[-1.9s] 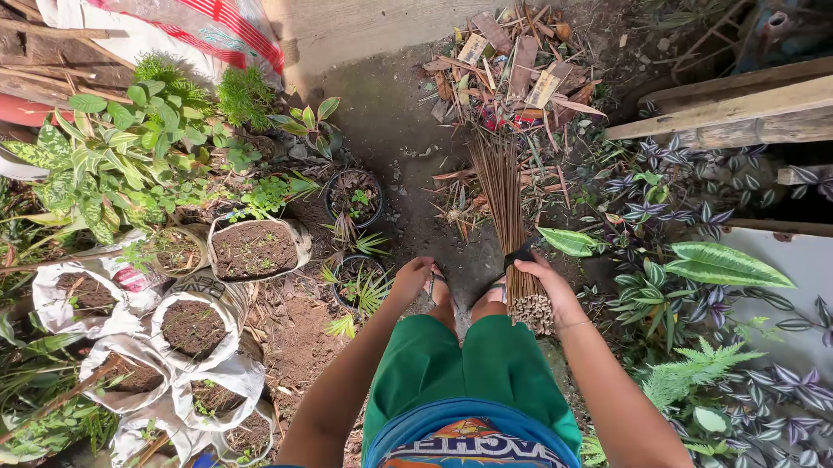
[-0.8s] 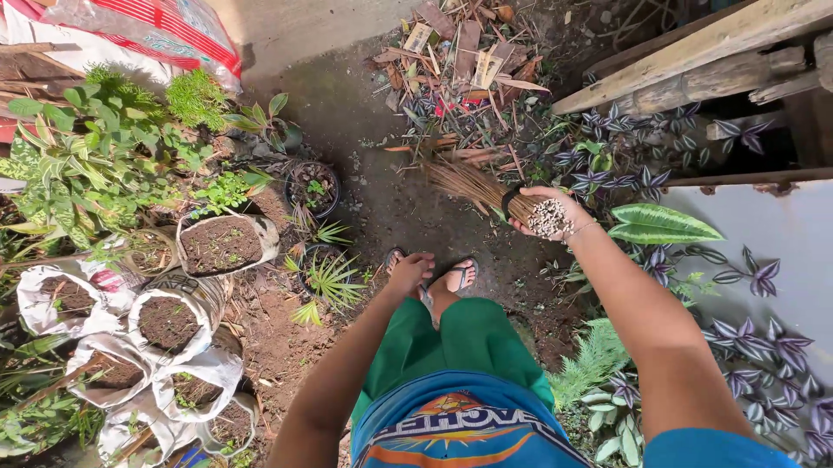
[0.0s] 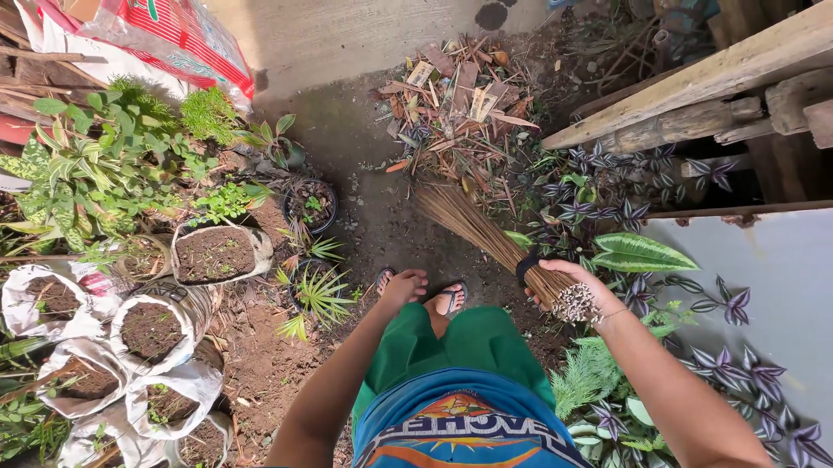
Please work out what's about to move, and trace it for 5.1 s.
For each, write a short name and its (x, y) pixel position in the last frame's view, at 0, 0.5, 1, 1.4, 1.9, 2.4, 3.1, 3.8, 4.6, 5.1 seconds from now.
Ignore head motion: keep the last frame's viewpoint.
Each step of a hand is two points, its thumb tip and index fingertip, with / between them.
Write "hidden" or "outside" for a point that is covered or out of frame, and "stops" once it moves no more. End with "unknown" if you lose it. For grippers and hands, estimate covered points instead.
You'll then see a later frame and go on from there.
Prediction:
brown stick broom with black band: (501, 250) (518, 164) (525, 175) (500, 218) (440, 213) (514, 241) (574, 192) (492, 196) (504, 191) (483, 215)
left hand: (418, 281)/(424, 273) (435, 268)/(442, 262) (428, 270)/(434, 265) (426, 273)/(432, 268) (402, 282)/(408, 277) (442, 261)/(449, 257) (460, 232)/(467, 233) (484, 205)/(485, 219) (490, 213)/(494, 205) (475, 222)/(473, 237)
right hand: (543, 263)/(529, 276) (540, 158)/(535, 168) (556, 185)/(543, 196) (524, 243)/(507, 241) (464, 210)/(451, 220) (556, 266)/(532, 275) (600, 221)/(580, 226) (482, 207)/(490, 210) (487, 221)/(496, 222) (475, 212)/(475, 216)

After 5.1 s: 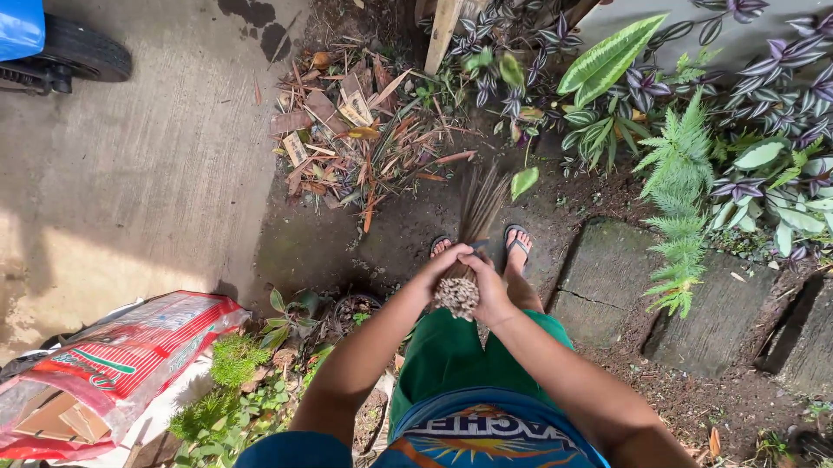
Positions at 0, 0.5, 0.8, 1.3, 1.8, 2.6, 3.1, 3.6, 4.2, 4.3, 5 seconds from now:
brown stick broom with black band: (470, 241) (427, 237) (470, 206) (388, 220) (374, 180) (479, 189) (682, 282) (816, 442) outside outside outside
left hand: (472, 250)/(485, 261) (428, 261)/(430, 245) (460, 224)/(470, 228) (373, 237)/(394, 231) (307, 203)/(349, 190) (452, 214)/(431, 151) (621, 294)/(638, 246) (753, 425)/(786, 403) outside outside outside
right hand: (465, 256)/(466, 247) (427, 279)/(440, 251) (461, 235)/(471, 219) (393, 249)/(398, 228) (372, 181)/(367, 165) (460, 228)/(478, 190) (661, 299)/(682, 285) (807, 435)/(813, 433) outside outside outside

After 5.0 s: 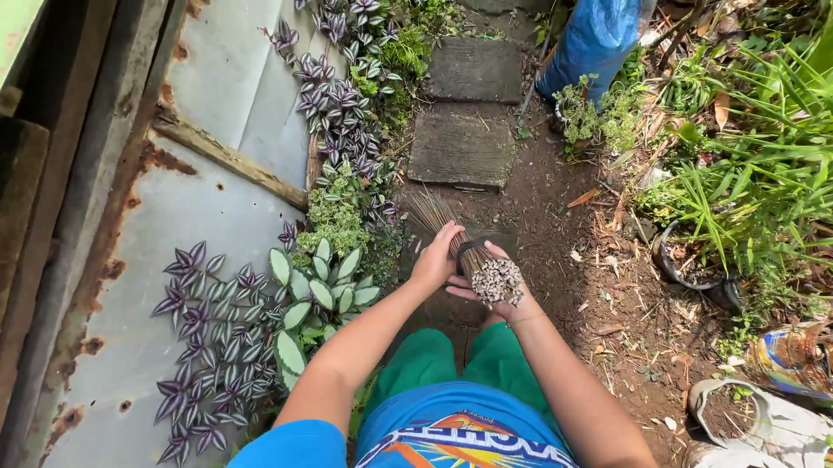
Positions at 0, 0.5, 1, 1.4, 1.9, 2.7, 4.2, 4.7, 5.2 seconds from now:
brown stick broom with black band: (465, 250) (502, 123) (504, 113) (492, 88) (527, 3) outside (491, 87) (480, 63) (461, 126)
left hand: (451, 262)/(460, 230) (490, 142)/(499, 106) (479, 113)/(476, 98) (489, 100)/(485, 88) (516, 21)/(518, 6) outside (487, 100)/(483, 104) (479, 98)/(475, 99) (458, 159)/(450, 156)
right hand: (490, 245)/(466, 252) (511, 120)/(501, 139) (497, 114)/(491, 126) (502, 97)/(496, 93) (528, 17)/(529, 17) (555, 8)/(556, 3) (495, 79)/(490, 88) (485, 69)/(477, 67) (473, 128)/(462, 135)

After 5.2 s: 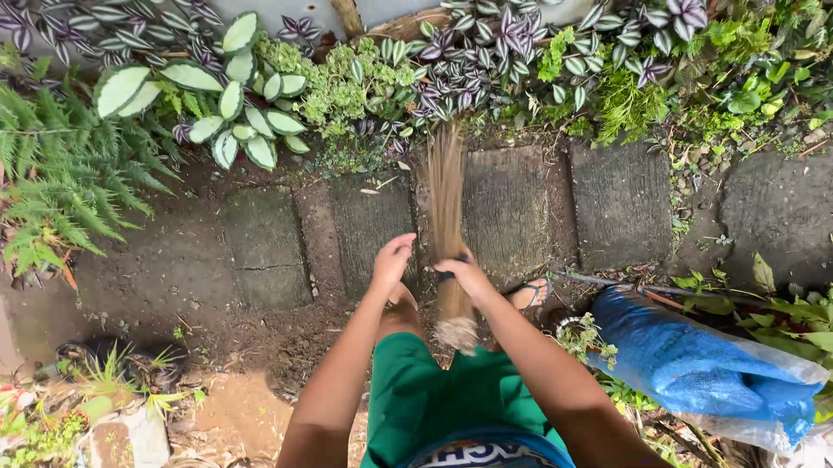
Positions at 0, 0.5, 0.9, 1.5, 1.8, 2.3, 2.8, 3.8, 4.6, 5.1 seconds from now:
brown stick broom with black band: (449, 244) (454, 228) (469, 266) (442, 266) (520, 252) (472, 263) (507, 216) (483, 248) (441, 226) (419, 281)
left hand: (409, 247)/(413, 235) (428, 244)/(434, 233) (402, 256)/(411, 251) (415, 261)/(425, 255) (428, 259)/(436, 252) (453, 261)/(457, 242) (456, 251)/(462, 230) (446, 267)/(451, 243) (419, 257)/(417, 239) (405, 277)/(407, 266)
right hand: (440, 264)/(443, 245) (448, 251)/(448, 229) (470, 307)/(479, 277) (460, 323)/(469, 274) (510, 278)/(537, 255) (506, 327)/(503, 274) (489, 241)/(518, 219) (512, 304)/(507, 253) (425, 252)/(421, 252) (402, 296)/(412, 275)

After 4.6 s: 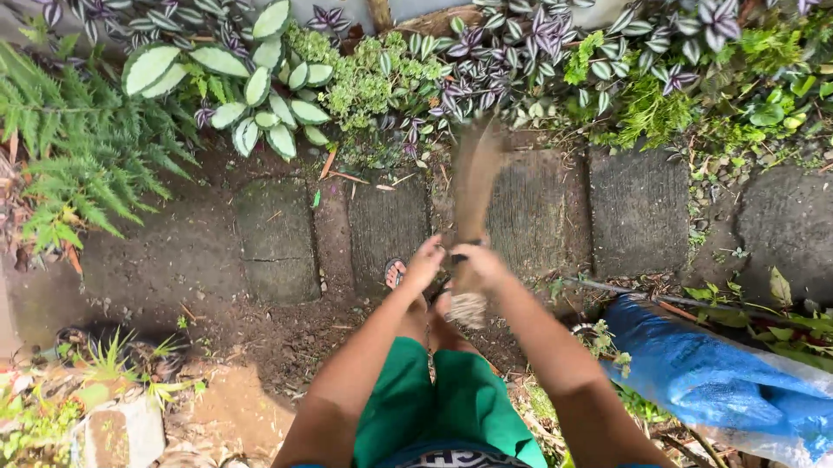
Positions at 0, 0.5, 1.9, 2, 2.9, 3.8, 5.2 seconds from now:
brown stick broom with black band: (471, 224) (447, 279) (213, 293) (243, 282) (180, 315) (147, 324) (89, 298)
left hand: (446, 255)/(443, 237) (432, 275)/(432, 264) (215, 300)/(223, 279) (239, 289)/(253, 269) (178, 312)/(197, 294) (147, 318)/(165, 303) (110, 303)/(127, 286)
right hand: (454, 250)/(449, 250) (432, 293)/(441, 272) (184, 316)/(210, 286) (210, 305)/(238, 283) (145, 327)/(162, 312) (110, 333)/(147, 317) (21, 314)/(59, 290)

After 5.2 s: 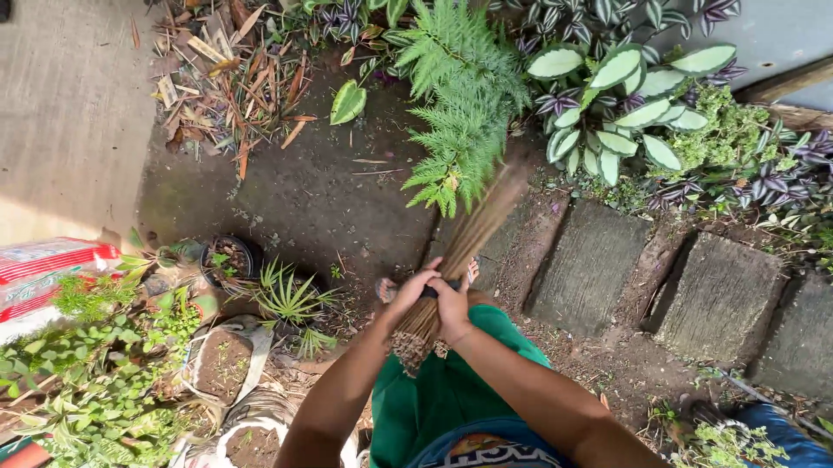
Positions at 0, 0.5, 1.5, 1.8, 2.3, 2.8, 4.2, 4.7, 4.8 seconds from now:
brown stick broom with black band: (449, 270) (315, 209) (247, 186) (319, 188) (232, 200) (162, 156) (184, 170) (385, 249) (416, 270)
left hand: (437, 274)/(446, 259) (307, 218)/(321, 208) (242, 203)/(255, 187) (311, 182)/(328, 178) (225, 213)/(241, 200) (154, 151)/(172, 153) (204, 177)/(213, 167) (367, 242)/(382, 225) (395, 252)/(409, 235)
right hand: (430, 277)/(450, 260) (297, 221)/(312, 208) (212, 205)/(243, 186) (291, 186)/(315, 180) (193, 215)/(220, 198) (127, 151)/(150, 144) (196, 175)/(200, 203) (405, 243)/(377, 245) (436, 261)/(412, 261)

